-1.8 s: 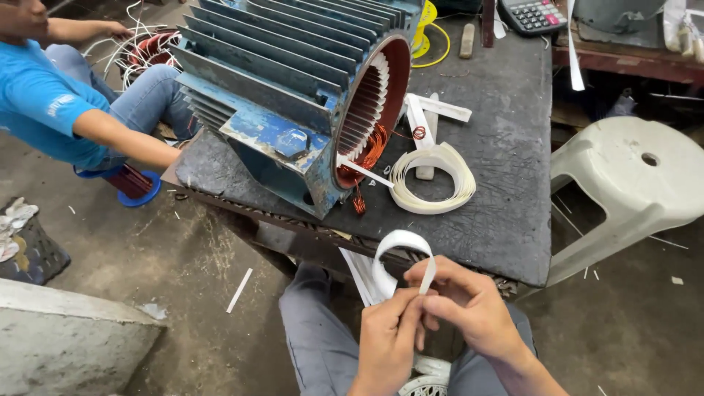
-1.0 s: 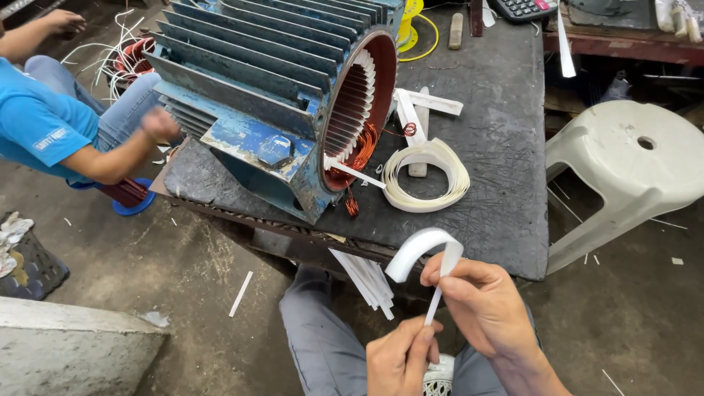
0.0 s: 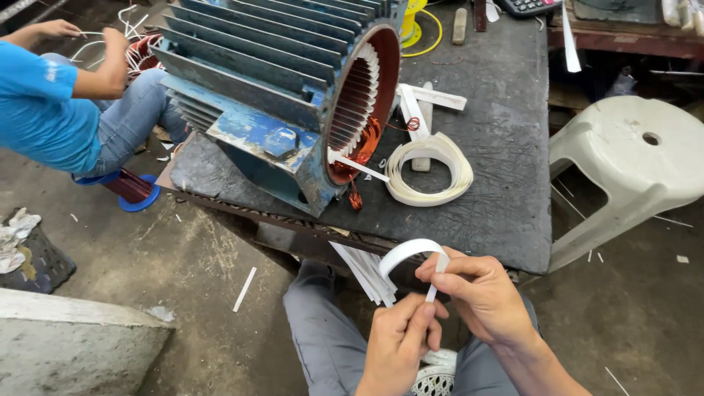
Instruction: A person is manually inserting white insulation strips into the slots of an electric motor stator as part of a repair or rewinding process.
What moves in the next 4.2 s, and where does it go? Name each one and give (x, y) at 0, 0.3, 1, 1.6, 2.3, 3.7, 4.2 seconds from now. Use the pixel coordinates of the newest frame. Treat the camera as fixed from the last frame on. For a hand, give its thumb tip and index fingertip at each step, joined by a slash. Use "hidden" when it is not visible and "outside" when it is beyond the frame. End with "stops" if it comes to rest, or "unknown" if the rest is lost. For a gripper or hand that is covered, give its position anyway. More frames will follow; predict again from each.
white insulation strip: (436, 249) (420, 257) (412, 262) (428, 270) (431, 297) (384, 287) hidden
left hand: (431, 306)/(444, 321) (413, 317)/(423, 326) (405, 301)/(416, 320) (426, 316)/(436, 319) (425, 323)/(439, 335) (375, 269)/(358, 272) (372, 282)/(348, 272)
right hand: (434, 279)/(424, 276) (411, 286)/(406, 288) (407, 288)/(395, 293) (423, 280)/(412, 285) (436, 271)/(427, 274) (384, 265)/(384, 263) (434, 278)/(426, 272)

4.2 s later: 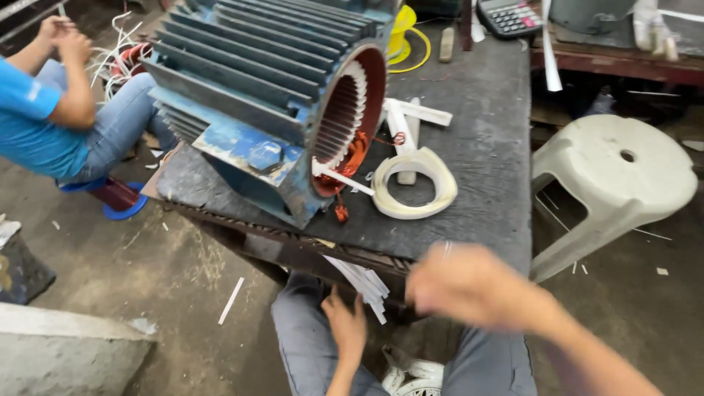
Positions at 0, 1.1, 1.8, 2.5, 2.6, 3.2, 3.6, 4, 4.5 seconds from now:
white insulation strip: hidden (397, 367) (413, 330) (402, 303) (404, 305) (399, 305) (408, 344) (407, 336) (410, 308)
left hand: (358, 296)/(335, 286) (383, 336)/(400, 333) (412, 333)/(421, 359) (400, 310)/(402, 305) (405, 312)/(408, 307) (396, 305)/(407, 308) (403, 292)/(401, 288) (398, 285)/(400, 290) (433, 307)/(408, 289)
right hand: (414, 296)/(407, 290) (411, 377)/(411, 384) (419, 331)/(414, 319) (413, 312)/(411, 298) (414, 313)/(411, 301) (410, 311)/(404, 292) (409, 295)/(403, 295) (405, 296)/(401, 296) (416, 295)/(412, 293)

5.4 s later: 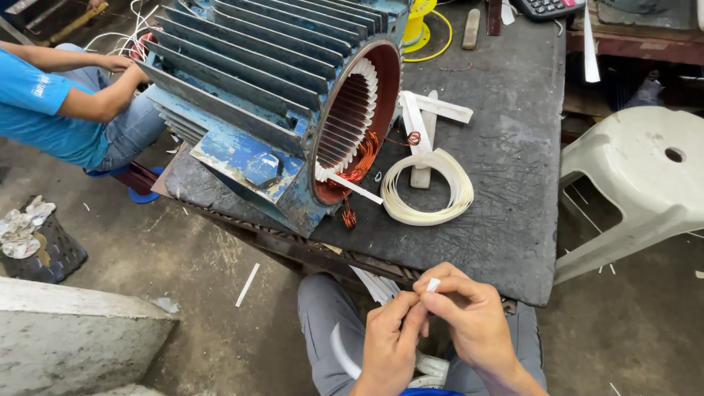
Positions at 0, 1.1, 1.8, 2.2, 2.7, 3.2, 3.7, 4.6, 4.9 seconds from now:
white insulation strip: (380, 369) (372, 380) (386, 350) (402, 343) (418, 331) (423, 323) (429, 325) (429, 312) (431, 313)
left hand: (424, 303)/(428, 322) (435, 329)/(433, 343) (412, 334)/(416, 340) (420, 335)/(430, 344) (431, 323)/(440, 341) (438, 317)/(442, 334) (434, 331)/(441, 336) (440, 319)/(443, 317) (431, 319)/(443, 328)
right hand: (424, 297)/(422, 297) (432, 317)/(428, 320) (429, 310)/(420, 308) (432, 326)/(422, 333) (454, 318)/(435, 303) (438, 296)/(421, 299) (544, 264)/(522, 257) (441, 292)/(431, 297) (441, 289)/(429, 296)

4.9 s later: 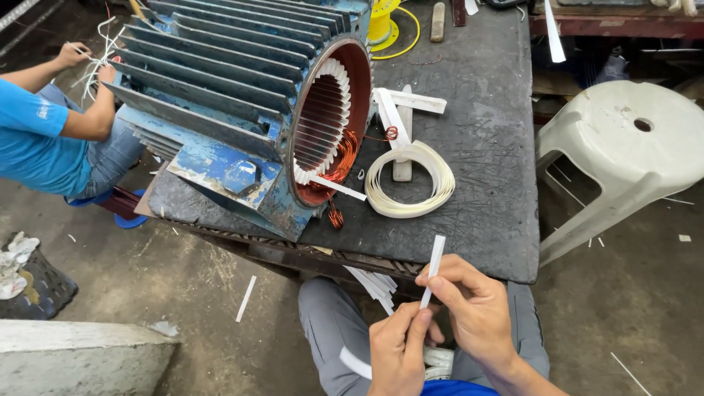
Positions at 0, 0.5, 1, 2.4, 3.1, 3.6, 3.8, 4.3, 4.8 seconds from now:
white insulation strip: (425, 304) (421, 308) (424, 325) (413, 311) (418, 316) (400, 284) (413, 275) (427, 264) (445, 253)
left hand: (425, 310)/(439, 318) (421, 318)/(432, 328) (421, 337)/(432, 343) (412, 329)/(422, 336) (411, 339)/(419, 350) (396, 309)/(406, 316) (406, 304)/(415, 316) (417, 314)/(425, 323) (421, 320)/(431, 324)
right hand: (432, 279)/(421, 288) (420, 300)/(411, 299) (496, 242)/(494, 250) (442, 270)/(423, 257) (439, 262)/(431, 265) (403, 305)/(391, 300) (407, 302)/(396, 302) (419, 291)/(408, 300) (439, 279)/(429, 282)

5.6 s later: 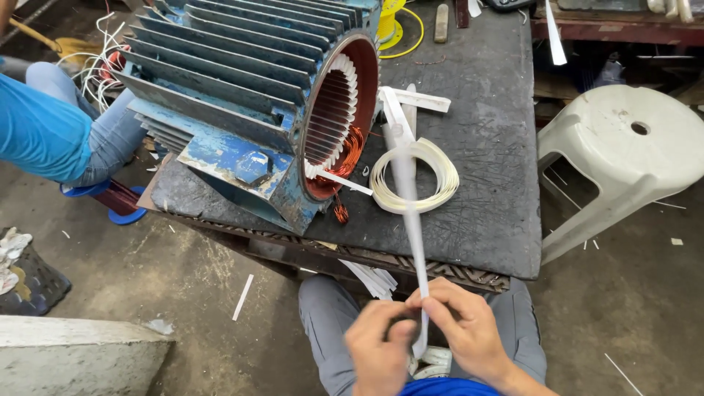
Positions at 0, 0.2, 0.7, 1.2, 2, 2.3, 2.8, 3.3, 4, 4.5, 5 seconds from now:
white insulation strip: (416, 242) (356, 270) (367, 314) (404, 296) (440, 302) (438, 310) (439, 320) (430, 340) hidden hidden hidden
left hand: (408, 324)/(411, 310) (394, 306)/(402, 299) (411, 348)/(398, 365) (401, 309)/(416, 318) (435, 311)/(446, 329) (436, 318)/(445, 340) (434, 330)/(445, 353) (417, 346)/(418, 370) (327, 239)/(330, 231) (331, 278)/(331, 275) (375, 314)/(379, 311)
right hand: (424, 302)/(411, 308) (403, 320)/(400, 328) (414, 317)/(420, 318) (486, 282)/(473, 246) (436, 293)/(416, 291) (441, 282)/(425, 289) (453, 274)/(437, 277) (591, 215)/(554, 206) (489, 288)/(480, 299) (468, 221)/(464, 206) (418, 209)/(430, 205)

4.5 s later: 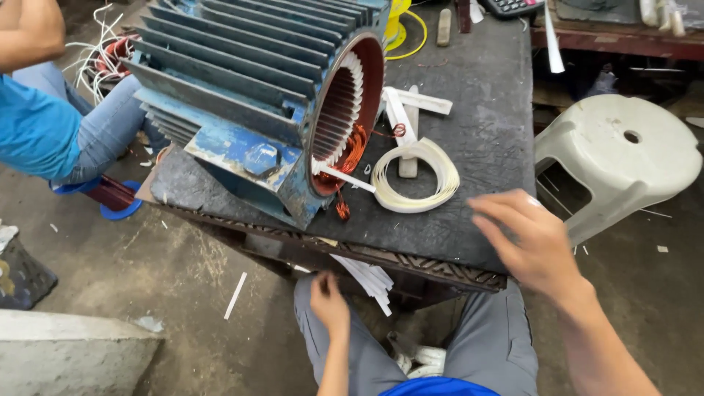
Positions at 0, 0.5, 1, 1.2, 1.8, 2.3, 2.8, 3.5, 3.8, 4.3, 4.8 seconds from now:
white insulation strip: hidden (432, 155) (445, 151) (468, 244) (425, 328) (447, 357) (425, 328) (449, 369) (454, 364) (467, 378) (459, 359)
left hand: (329, 278)/(330, 274) (373, 315)/(377, 312) (397, 313)/(403, 314) (405, 332)/(419, 318) (424, 299)/(431, 293) (437, 312)/(439, 334) (442, 335)/(441, 309) (429, 307)/(442, 321) (433, 316)/(439, 337) (429, 318)/(445, 329) (434, 320)/(447, 330)
right hand: (474, 222)/(470, 207) (423, 209)/(434, 205) (455, 184)/(459, 176) (486, 285)/(467, 289) (444, 344)/(438, 346) (457, 321)/(445, 297) (449, 327)/(454, 314) (427, 314)/(418, 303) (429, 306)/(425, 312) (429, 298)/(427, 307) (435, 278)/(437, 289)

